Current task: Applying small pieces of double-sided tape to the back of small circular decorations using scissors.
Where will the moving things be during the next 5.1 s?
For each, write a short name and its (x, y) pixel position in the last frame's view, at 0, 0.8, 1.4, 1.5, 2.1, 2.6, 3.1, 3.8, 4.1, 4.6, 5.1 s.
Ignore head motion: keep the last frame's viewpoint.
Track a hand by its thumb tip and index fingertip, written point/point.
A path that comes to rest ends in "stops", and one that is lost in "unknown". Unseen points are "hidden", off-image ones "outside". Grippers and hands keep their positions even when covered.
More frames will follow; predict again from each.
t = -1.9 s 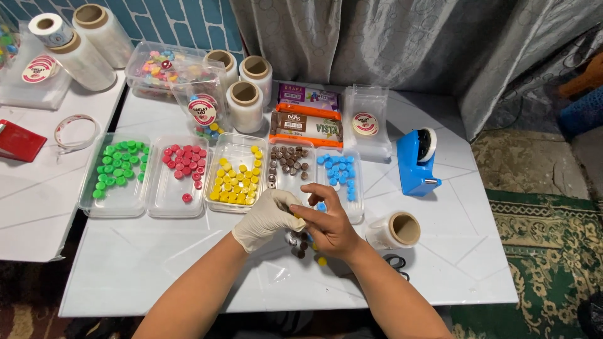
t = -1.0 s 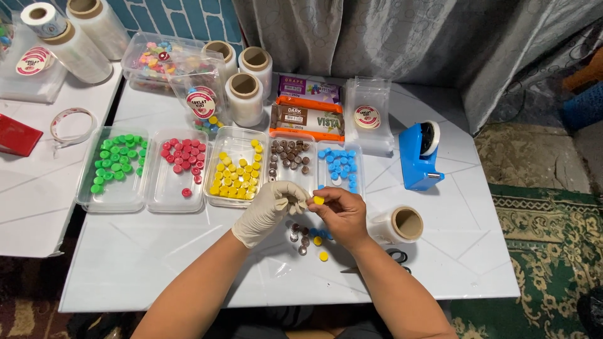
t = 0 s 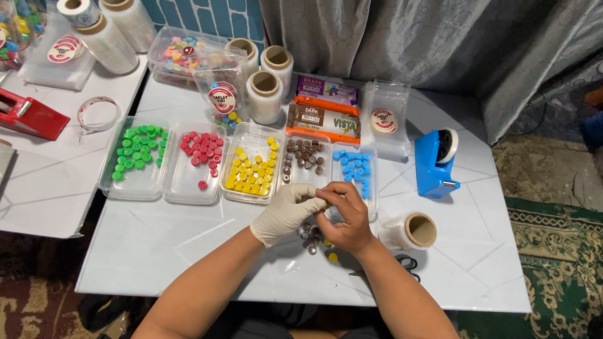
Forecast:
small round yellow piece: (329, 201) (332, 198) (333, 197) (333, 198) hidden hidden (330, 201) (335, 237) (338, 252) hidden hidden
left hand: (330, 201)/(329, 198) (325, 192)/(326, 190) (323, 195)/(324, 193) (323, 194)/(324, 192) (328, 198)/(326, 191) (323, 196)/(319, 191) (292, 180)/(291, 191) (253, 174)/(247, 195) (258, 173)/(254, 194) stops
right hand: (319, 204)/(318, 191) (327, 202)/(331, 196) (330, 200)/(331, 192) (327, 201)/(330, 192) (330, 195)/(331, 189) (324, 202)/(324, 196) (333, 201)/(331, 195) (336, 239)/(329, 235) (343, 250)/(338, 247) (297, 229)/(295, 229) (293, 217)/(292, 221)

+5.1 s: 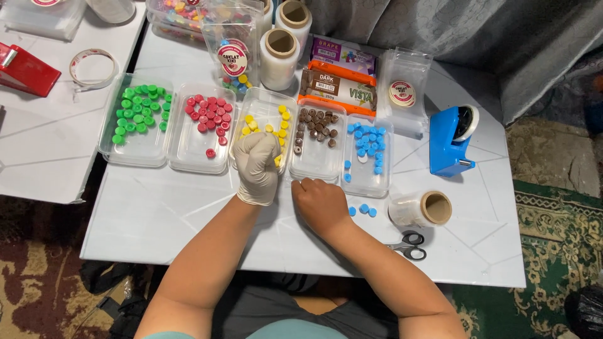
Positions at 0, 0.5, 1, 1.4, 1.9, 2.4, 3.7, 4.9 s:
left hand: (275, 139)/(271, 163) (277, 140)/(271, 161) (309, 145)/(293, 157) (333, 178)/(344, 162) (337, 179)/(338, 176) (335, 167)/(333, 163) (339, 171)/(338, 169) (331, 165)/(327, 166)
right hand: (304, 190)/(303, 194) (303, 191)/(304, 193) (326, 191)/(322, 192) (343, 180)/(341, 183) (347, 176)/(345, 179) (345, 171)/(344, 170) (340, 171)/(337, 165) (356, 167)/(357, 170)

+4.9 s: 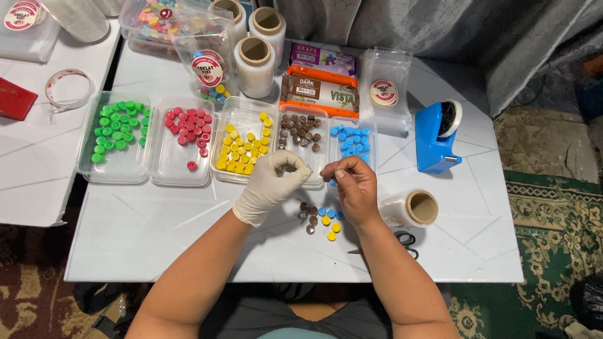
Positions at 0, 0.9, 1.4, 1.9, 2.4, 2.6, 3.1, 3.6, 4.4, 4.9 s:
small round yellow piece: hidden hidden hidden hidden hidden hidden hidden (306, 168) (315, 172) (318, 175)
small piece of clear film: (317, 174) (319, 177) (318, 174) (314, 172) (324, 167) (324, 167) (322, 168) (330, 169) (323, 174) (320, 174)
left hand: (311, 170)/(307, 172) (323, 184)/(308, 130) (314, 166)/(307, 146) (315, 159)/(308, 146) (230, 124)/(234, 117) (239, 132)/(235, 131) (232, 136)/(228, 135) (311, 171)/(306, 156) (316, 173)/(318, 159) (320, 167)/(320, 166)
right hand: (337, 170)/(339, 174) (321, 175)/(322, 171) (322, 174)/(321, 173) (321, 171)/(318, 172) (330, 164)/(327, 163) (329, 165)/(327, 164) (327, 166)/(324, 165) (341, 168)/(336, 167) (332, 180)/(328, 179) (326, 174)/(324, 171)

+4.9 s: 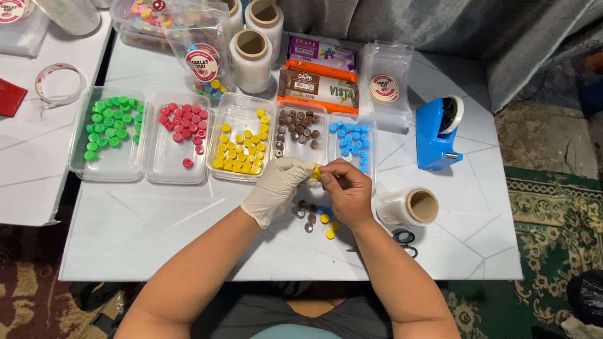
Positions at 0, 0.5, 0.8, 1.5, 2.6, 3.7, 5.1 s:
left hand: (318, 164)/(317, 163) (293, 148)/(320, 162) (328, 176)/(322, 164) (317, 163)/(319, 166) (321, 172)/(323, 177) (315, 169)/(313, 166) (314, 168)/(314, 167)

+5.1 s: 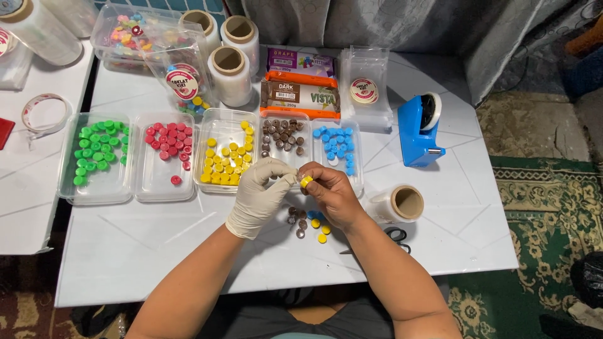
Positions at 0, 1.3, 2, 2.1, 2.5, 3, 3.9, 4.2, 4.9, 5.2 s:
left hand: (299, 175)/(298, 174) (304, 180)/(299, 166) (294, 175)/(298, 170) (296, 175)/(300, 170) (292, 173)/(301, 170) (303, 176)/(302, 166) (306, 174)/(305, 171) (307, 174)/(305, 172) (309, 179)/(304, 161) (309, 179)/(306, 162)
right hand: (306, 180)/(303, 183) (306, 177)/(307, 168) (306, 177)/(304, 174) stops

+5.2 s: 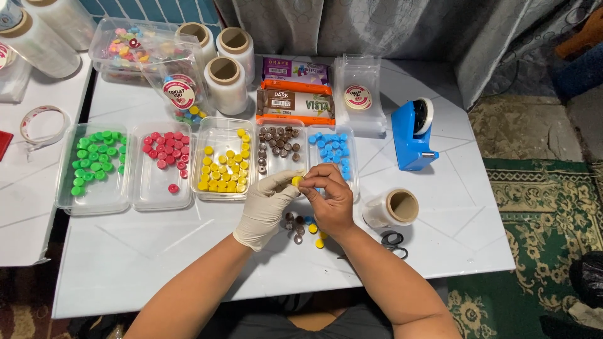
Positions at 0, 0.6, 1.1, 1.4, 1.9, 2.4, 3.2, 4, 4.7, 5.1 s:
left hand: (305, 186)/(301, 169) (303, 182)/(300, 166) (299, 181)/(295, 169) (300, 181)/(295, 174) (299, 179)/(296, 168) (309, 190)/(303, 175) (295, 189)/(288, 155) (298, 193)/(296, 172) (298, 178)/(298, 174) (289, 171)/(294, 171)

